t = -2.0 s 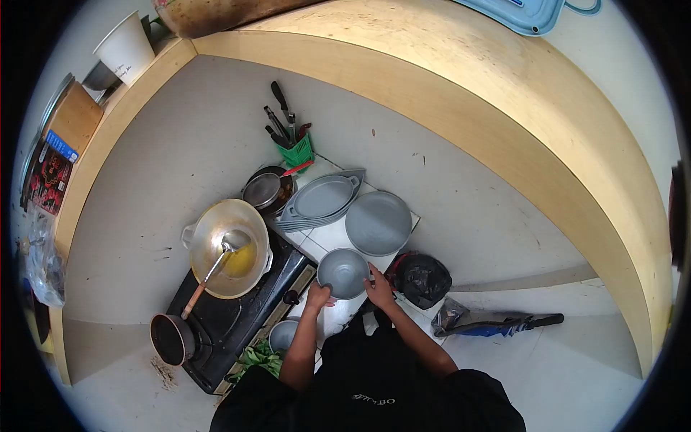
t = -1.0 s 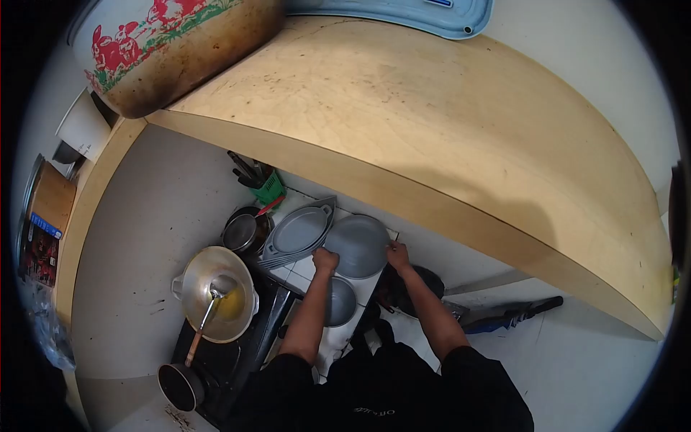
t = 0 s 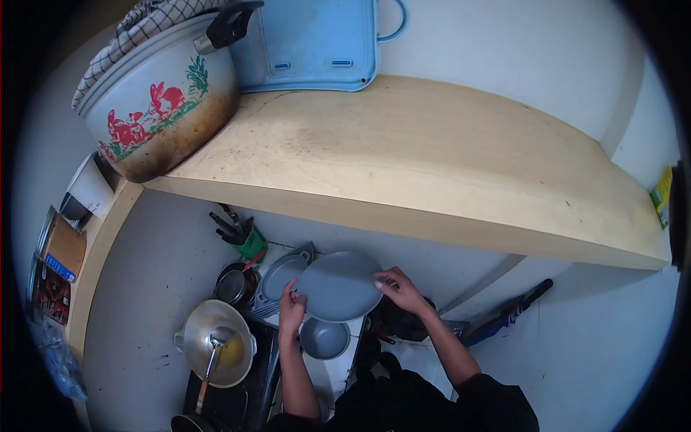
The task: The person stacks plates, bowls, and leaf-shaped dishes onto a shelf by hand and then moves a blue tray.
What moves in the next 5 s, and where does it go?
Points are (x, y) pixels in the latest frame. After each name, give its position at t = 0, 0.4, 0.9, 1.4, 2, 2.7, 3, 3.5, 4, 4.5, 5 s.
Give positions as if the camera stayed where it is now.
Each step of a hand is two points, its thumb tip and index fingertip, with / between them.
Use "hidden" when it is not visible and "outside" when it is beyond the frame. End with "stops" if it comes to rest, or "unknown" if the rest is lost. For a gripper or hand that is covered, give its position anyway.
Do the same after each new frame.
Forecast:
gray round plate: (339, 286) (311, 327) outside (512, 119) (476, 117) (472, 122) stops
gray round plate: hidden hidden (341, 284) (341, 284) (341, 284) (341, 284) (341, 284) (341, 284) (340, 283) (345, 278) (361, 295)
left hand: (302, 296)/(296, 280) (241, 338)/(253, 341) unknown
right hand: (381, 282)/(379, 270) (373, 347)/(367, 312) outside/(586, 415) (628, 221)/(610, 162) (596, 226)/(576, 151) (590, 373)/(632, 311) (426, 320)/(423, 311) (368, 283)/(370, 278) (367, 280)/(367, 276) (373, 279)/(374, 271) (402, 314)/(405, 290)

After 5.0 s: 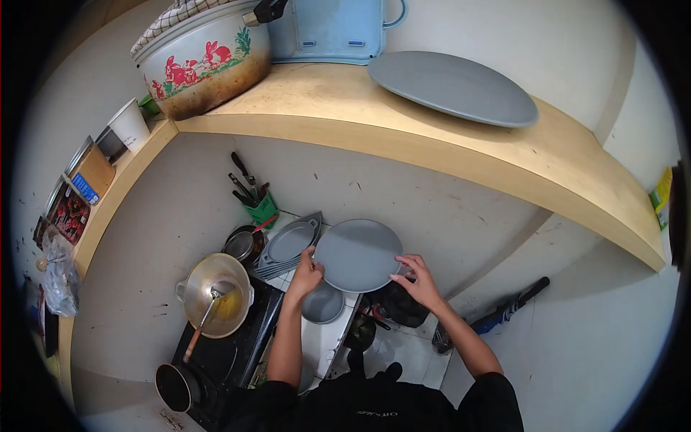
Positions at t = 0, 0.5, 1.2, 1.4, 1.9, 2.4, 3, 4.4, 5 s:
gray round plate: (358, 255) (344, 269) (328, 240) (454, 67) (481, 76) (463, 84) (461, 83) (456, 90) (456, 90)
gray round plate: hidden hidden (350, 266) (350, 266) (350, 266) (350, 266) (350, 266) (344, 255) (348, 248)
left hand: (321, 265)/(314, 248) (262, 268)/(274, 279) (57, 223)/(90, 238) (232, 15)/(261, 45) (396, 29)/(399, 58) (380, 47)/(385, 65) (386, 61)/(380, 68) (326, 256)/(314, 255) (323, 251)/(318, 243)
right hand: (394, 277)/(400, 255) (411, 304)/(415, 260) (548, 336)/(569, 170) (624, 164)/(586, 91) (588, 116)/(568, 109) (559, 112)/(552, 111) (539, 117)/(541, 110) (365, 254)/(372, 253) (374, 251)/(379, 248)

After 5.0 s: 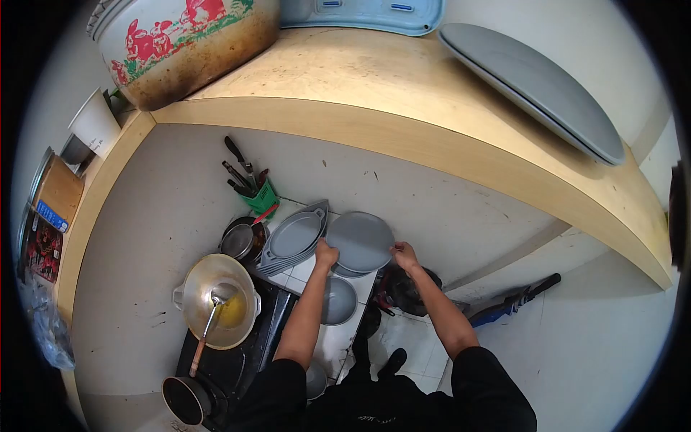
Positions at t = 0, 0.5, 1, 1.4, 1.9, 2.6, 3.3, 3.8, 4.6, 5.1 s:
gray round plate: (360, 241) (390, 265) (435, 332) outside (644, 127) (573, 92) (546, 77) (540, 85) stops
gray round plate: hidden hidden hidden hidden (362, 265) (362, 265) (362, 265) (362, 265) (351, 248) (351, 246)
left hand: (332, 246)/(327, 236) (351, 273)/(351, 245) (362, 401)/(367, 362) unknown
right hand: (389, 245)/(393, 241) (435, 277)/(436, 265) (506, 361)/(516, 330) outside/(615, 397) unknown

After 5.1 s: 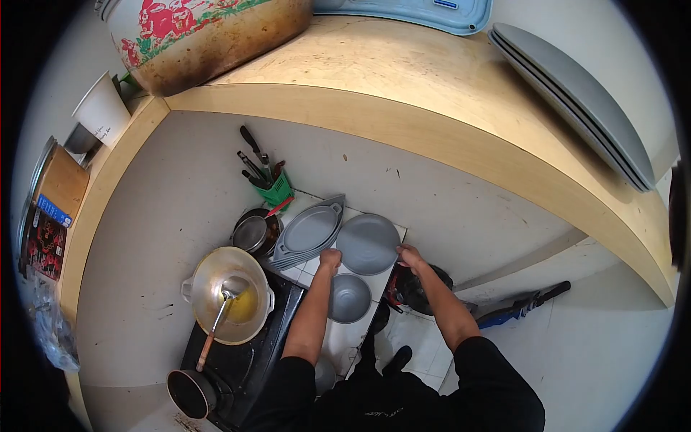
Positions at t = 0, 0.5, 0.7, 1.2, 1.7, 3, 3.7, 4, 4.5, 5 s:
gray round plate: (367, 243) (373, 240) (379, 241) (402, 258) (428, 367) (636, 111) (602, 100) (594, 95) (585, 96) (585, 96)
left hand: (338, 250)/(340, 249) (344, 247)/(339, 242) (345, 246)/(340, 240) (350, 271)/(345, 238) (343, 427)/(313, 413) (654, 145)/(616, 86) (616, 138)/(574, 83) (635, 166)/(558, 78) unknown
right hand: (396, 245)/(397, 242) (407, 243)/(406, 239) (417, 249)/(418, 238) (441, 280)/(445, 264) (509, 345)/(520, 327) unknown

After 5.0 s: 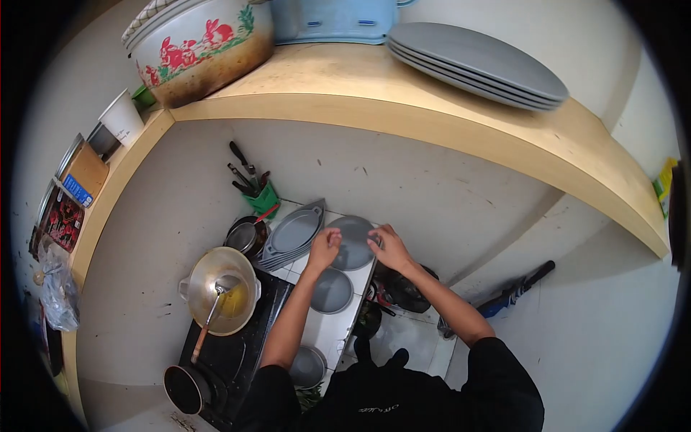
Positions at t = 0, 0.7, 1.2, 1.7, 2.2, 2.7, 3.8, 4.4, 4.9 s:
gray round plate: (351, 242) (350, 240) (362, 235) (373, 244) (334, 275) (397, 228) (500, 45) (489, 48) (484, 51)
left hand: (338, 234)/(338, 229) (326, 253)/(326, 252) (335, 246)/(330, 242) (336, 272)/(320, 239) (280, 336)/(277, 305) (134, 319)/(157, 229) (418, 5)/(404, 11) (407, 10)/(397, 18) (396, 21)/(390, 27)
right hand: (370, 240)/(372, 231) (374, 244)/(377, 242) (390, 246)/(394, 240) (417, 247)/(418, 223) (422, 268)/(409, 242) (598, 206)/(557, 160) (593, 83)/(572, 84) (583, 79)/(564, 86) (581, 85)/(561, 87)

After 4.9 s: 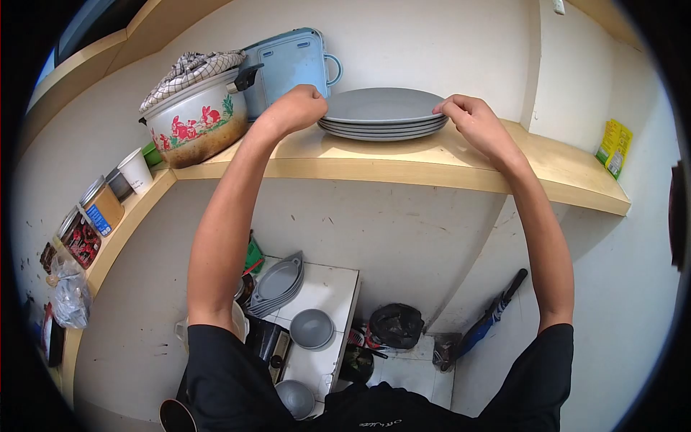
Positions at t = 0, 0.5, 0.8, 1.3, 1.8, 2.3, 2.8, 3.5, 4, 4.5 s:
gray bowl: (311, 328) (311, 328) (311, 328) (311, 328) (311, 328) (301, 302) (254, 241) (377, 54) (382, 82) (379, 86)
left hand: (317, 103)/(318, 106) (319, 102)/(315, 104) (286, 124)/(284, 125) (292, 330)/(289, 331) (293, 334)/(288, 331) (278, 310)/(273, 307) (200, 246)/(202, 244) (327, 46)/(321, 60) (344, 67)/(336, 81) (343, 69)/(335, 84)
right hand: (447, 104)/(441, 112) (445, 106)/(442, 108) (437, 140)/(438, 138) (330, 313)/(334, 308) (329, 318)/(329, 316) (323, 290)/(325, 286) (300, 277)/(303, 205) (431, 45)/(438, 53) (427, 67)/(432, 73) (425, 66)/(432, 78)

